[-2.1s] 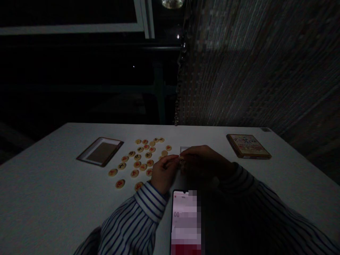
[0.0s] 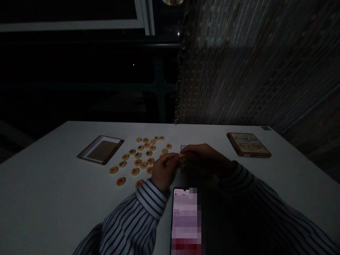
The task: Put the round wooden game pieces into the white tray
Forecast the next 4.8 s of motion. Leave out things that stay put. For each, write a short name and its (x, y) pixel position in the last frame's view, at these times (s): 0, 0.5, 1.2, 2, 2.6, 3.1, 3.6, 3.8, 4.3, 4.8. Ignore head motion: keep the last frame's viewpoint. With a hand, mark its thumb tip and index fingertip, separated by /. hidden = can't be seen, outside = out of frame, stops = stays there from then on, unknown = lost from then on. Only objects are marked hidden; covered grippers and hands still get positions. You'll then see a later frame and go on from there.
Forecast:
left hand: (180, 157)/(180, 156) (180, 157)/(180, 153) (179, 156)/(179, 153) (180, 157)/(179, 154) (178, 157)/(178, 154) (179, 164)/(181, 156) (184, 170)/(185, 156) stops
right hand: (186, 156)/(181, 155) (186, 154)/(181, 152) (183, 161)/(179, 153) (183, 164)/(180, 155) (184, 163)/(181, 154) (186, 157)/(184, 152) (186, 159)/(186, 155) (186, 160)/(185, 157) (185, 160)/(186, 160) (187, 161)/(187, 160)

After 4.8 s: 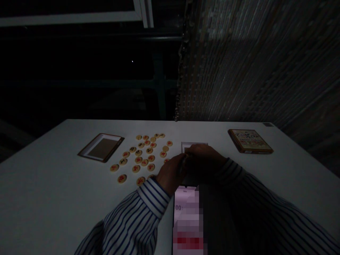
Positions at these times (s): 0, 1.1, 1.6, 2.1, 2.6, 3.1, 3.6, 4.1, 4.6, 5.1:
left hand: (187, 166)/(188, 154) (187, 166)/(188, 154) (187, 165)/(189, 155) (187, 166)/(188, 155) (187, 166)/(188, 155) (187, 166)/(188, 155) (181, 162)/(180, 151) (171, 150)/(170, 144) (160, 130)/(159, 127) (161, 130)/(159, 125)
right hand: (188, 158)/(188, 157) (188, 162)/(188, 159) (187, 162)/(187, 159) (187, 163)/(187, 159) (188, 163)/(187, 159) (188, 162)/(187, 160) (190, 159)/(190, 157) (197, 144)/(194, 144) (198, 140)/(193, 140) (184, 134)/(181, 133)

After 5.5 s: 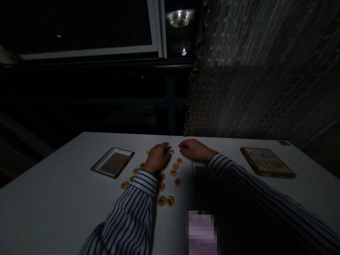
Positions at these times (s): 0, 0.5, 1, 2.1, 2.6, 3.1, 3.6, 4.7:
round wooden game piece: (172, 152) (172, 153) (172, 151) (173, 150) (176, 147) (182, 149) (186, 156) (200, 171)
left hand: (170, 153)/(169, 143) (170, 155)/(170, 144) (168, 152)/(169, 143) (166, 150)/(169, 142) (171, 146)/(174, 144) (180, 148)/(183, 148) (185, 154)/(186, 153) (197, 173)/(199, 167)
right hand: (182, 150)/(178, 148) (174, 153)/(173, 149) (173, 154)/(172, 149) (174, 152)/(175, 149) (178, 150)/(179, 146) (183, 154)/(182, 148) (191, 158)/(188, 149) (204, 171)/(199, 168)

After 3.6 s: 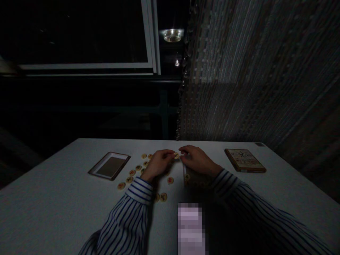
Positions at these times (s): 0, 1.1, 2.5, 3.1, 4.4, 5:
round wooden game piece: (176, 156) (188, 168) stops
left hand: (176, 154)/(177, 154) (186, 170)/(188, 165) (188, 173)/(187, 167) stops
right hand: (181, 158)/(178, 150) (191, 168)/(187, 167) (191, 170)/(189, 169) (191, 169)/(189, 168) (190, 174)/(186, 169) (189, 175)/(187, 170)

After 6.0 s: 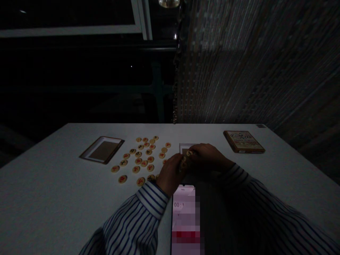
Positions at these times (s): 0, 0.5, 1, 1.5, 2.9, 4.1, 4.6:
left hand: (185, 168)/(186, 156) (185, 169)/(187, 157) (185, 168)/(187, 157) (185, 168)/(187, 157) (185, 168)/(186, 157) (170, 150)/(169, 146) (148, 155)/(147, 150)
right hand: (191, 155)/(190, 153) (191, 157)/(190, 155) (192, 157)/(192, 157) (192, 158)/(193, 159) (193, 160)/(194, 161) (196, 147)/(193, 147) (195, 148)/(191, 147)

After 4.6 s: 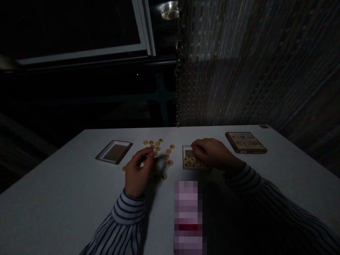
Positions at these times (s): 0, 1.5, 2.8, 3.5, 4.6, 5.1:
round wooden game piece: (164, 176) (164, 176) (162, 170) (164, 171) (165, 170) (164, 168)
left hand: (153, 154)/(153, 151) (165, 182)/(164, 171) (164, 174)/(163, 166) (166, 174)/(166, 166) (164, 171)/(165, 169) (162, 167)/(162, 166)
right hand: (195, 148)/(192, 148) (171, 173)/(171, 173) (170, 168)/(170, 171) (170, 171)/(167, 170) (169, 168)/(166, 169) (170, 168)/(167, 166)

